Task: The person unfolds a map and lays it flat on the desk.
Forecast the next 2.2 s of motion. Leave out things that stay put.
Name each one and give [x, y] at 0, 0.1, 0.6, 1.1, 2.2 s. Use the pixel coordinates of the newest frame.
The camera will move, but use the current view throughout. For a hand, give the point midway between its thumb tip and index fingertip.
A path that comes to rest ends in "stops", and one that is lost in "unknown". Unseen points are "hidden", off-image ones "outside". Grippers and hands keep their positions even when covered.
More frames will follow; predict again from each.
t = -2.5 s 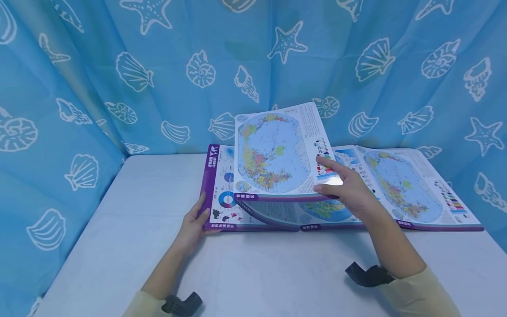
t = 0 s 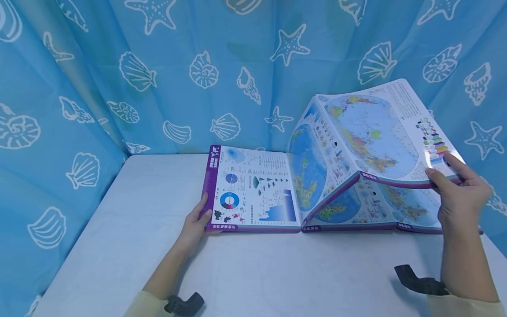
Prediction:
purple-edged folding world map: [325, 163] [326, 164] [334, 170] [337, 178] [336, 188]
right hand: [436, 158] [439, 160] [457, 174] [466, 188] [461, 208]

